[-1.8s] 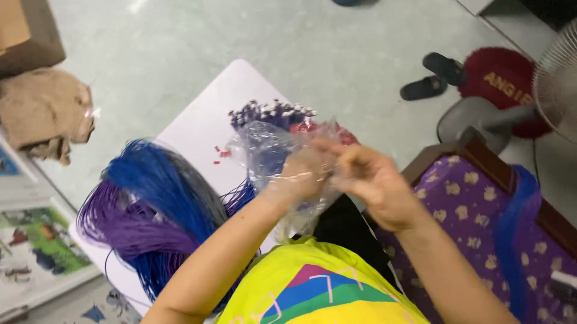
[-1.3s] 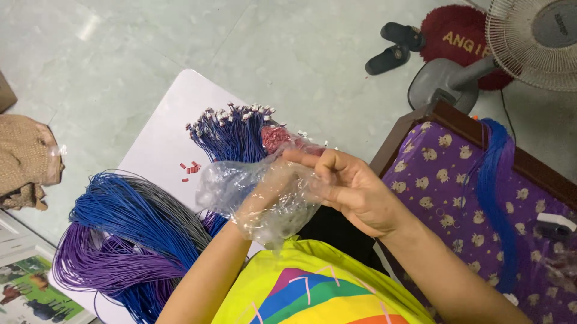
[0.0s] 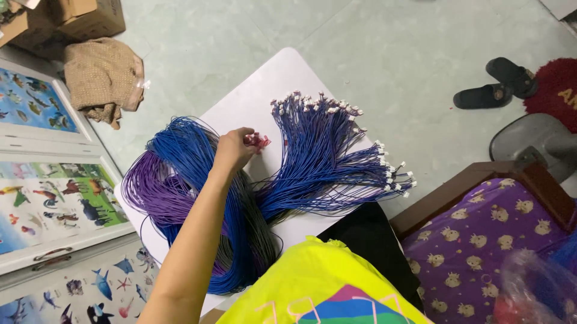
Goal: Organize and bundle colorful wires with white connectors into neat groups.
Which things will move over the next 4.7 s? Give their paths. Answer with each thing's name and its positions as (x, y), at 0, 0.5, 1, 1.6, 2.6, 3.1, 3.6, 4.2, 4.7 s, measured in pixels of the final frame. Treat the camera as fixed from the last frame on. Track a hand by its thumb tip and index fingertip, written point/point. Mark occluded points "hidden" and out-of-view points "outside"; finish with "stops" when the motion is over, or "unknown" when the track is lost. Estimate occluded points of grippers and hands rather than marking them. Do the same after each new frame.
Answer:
clear plastic bag of red clips: (536, 293) hidden hidden outside stops
bunch of blue wires with white connectors: (317, 157) (317, 157) (317, 157) (284, 175) (263, 174) (262, 176) (268, 180) (262, 181) (262, 181)
left hand: (256, 147)/(254, 133) (253, 136)/(250, 131) (255, 129)/(252, 126) (337, 167)/(338, 157) (353, 169)/(352, 161) (351, 166)/(352, 156) (266, 153)/(265, 150) (257, 164)/(252, 161) (259, 162)/(256, 162)
right hand: outside/(568, 256) (496, 284)/(486, 273) (435, 176)/(436, 169) (369, 161)/(365, 158) (363, 163)/(363, 159) (363, 162)/(371, 154) (372, 158)/(374, 152) (362, 156)/(363, 152) (361, 157)/(361, 153)

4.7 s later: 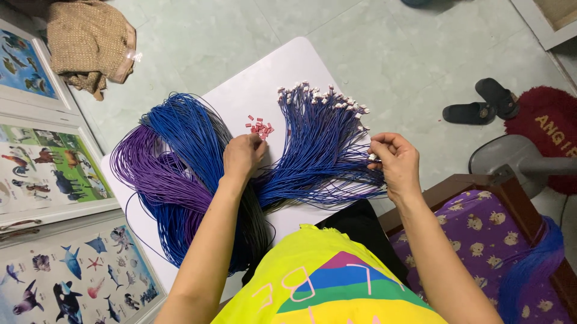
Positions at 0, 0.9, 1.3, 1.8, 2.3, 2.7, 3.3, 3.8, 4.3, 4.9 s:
left hand: (265, 143)/(260, 142) (259, 135)/(258, 131) (343, 143)/(344, 134) (359, 152)/(360, 143) (323, 137)/(324, 125) (264, 144)/(264, 140) (359, 152)/(361, 144) (356, 153)/(359, 145) (361, 152)/(360, 144) (280, 131)/(282, 128)
right hand: (373, 143)/(372, 140) (381, 139)/(378, 135) (372, 145)/(368, 139) (369, 149)/(363, 151) (376, 146)/(371, 142) (383, 141)/(379, 139) (371, 151)/(378, 143) (370, 150)/(365, 153) (370, 148)/(364, 150) (384, 166)/(382, 157)

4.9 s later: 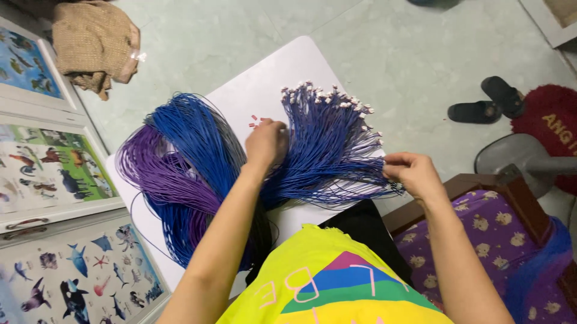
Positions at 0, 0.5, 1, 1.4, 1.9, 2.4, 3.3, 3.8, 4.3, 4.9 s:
left hand: (281, 132)/(283, 129) (299, 133)/(299, 132) (351, 151)/(353, 147) (354, 156)/(355, 146) (359, 159)/(358, 152) (361, 161)/(363, 154) (251, 118)/(246, 114) (250, 123)/(247, 120) (317, 130)/(317, 125) (362, 156)/(365, 146)
right hand: (385, 167)/(383, 158) (373, 158)/(372, 156) (362, 152)/(356, 157) (366, 156)/(360, 155) (368, 159)/(361, 161) (370, 158)/(363, 157) (387, 163)/(387, 156) (381, 162)/(387, 158) (379, 156)/(376, 153) (373, 155)/(368, 154)

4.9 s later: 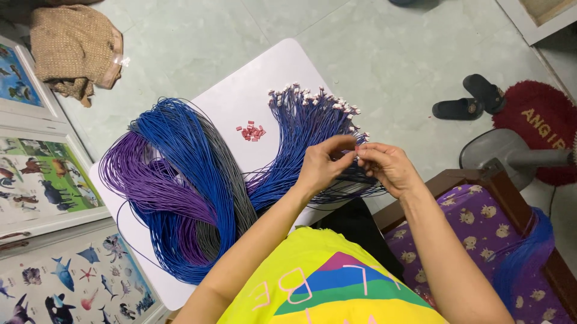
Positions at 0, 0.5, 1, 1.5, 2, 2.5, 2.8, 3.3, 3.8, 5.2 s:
left hand: (352, 154)/(354, 144) (352, 156)/(354, 149) (354, 158)/(355, 149) (253, 118)/(253, 116) (260, 131)/(255, 129) (255, 125)/(253, 124) (252, 122)/(246, 120) (249, 112)/(242, 111) (250, 113)/(242, 111) (344, 150)/(342, 144)
right hand: (363, 153)/(358, 152) (362, 155)/(358, 153) (361, 152)/(354, 153) (373, 153)/(377, 151) (360, 152)/(361, 148) (344, 141)/(340, 142) (343, 140)/(338, 141) (343, 141)/(339, 141) (346, 139)/(340, 140) (351, 144)/(346, 148)

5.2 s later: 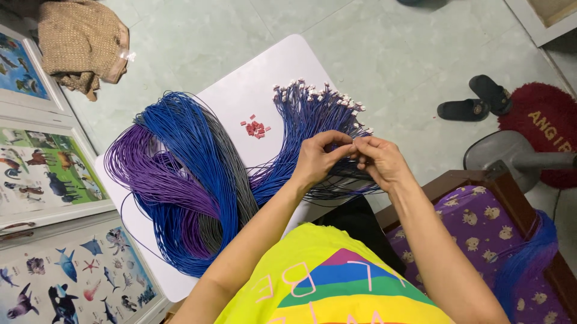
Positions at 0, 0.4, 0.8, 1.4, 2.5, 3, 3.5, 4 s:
left hand: (351, 148)/(349, 142) (351, 147)/(350, 141) (350, 146)/(350, 142) (290, 107)/(292, 99) (315, 117)/(316, 112) (362, 145)/(362, 136) (363, 152)/(362, 145) (365, 148)/(365, 139)
right hand: (357, 142)/(352, 146) (359, 140)/(356, 146) (361, 139)/(359, 145) (383, 152)/(385, 146) (367, 139)/(361, 142) (371, 143)/(367, 145) (370, 148)/(365, 152) (372, 145)/(367, 149)

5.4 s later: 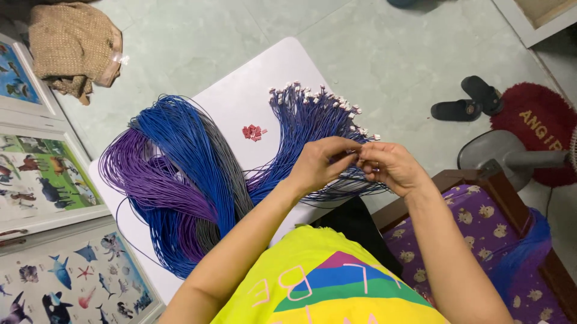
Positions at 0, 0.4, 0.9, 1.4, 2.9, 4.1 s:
left hand: (353, 159)/(358, 150) (350, 157)/(353, 151) (353, 154)/(351, 146) (358, 160)/(357, 151) (351, 139)/(347, 133) (262, 129)/(258, 128)
right hand: (363, 154)/(360, 158) (365, 151)/(359, 156) (364, 153)/(358, 149) (366, 155)/(360, 155) (373, 144)/(372, 148) (374, 153)/(374, 149)

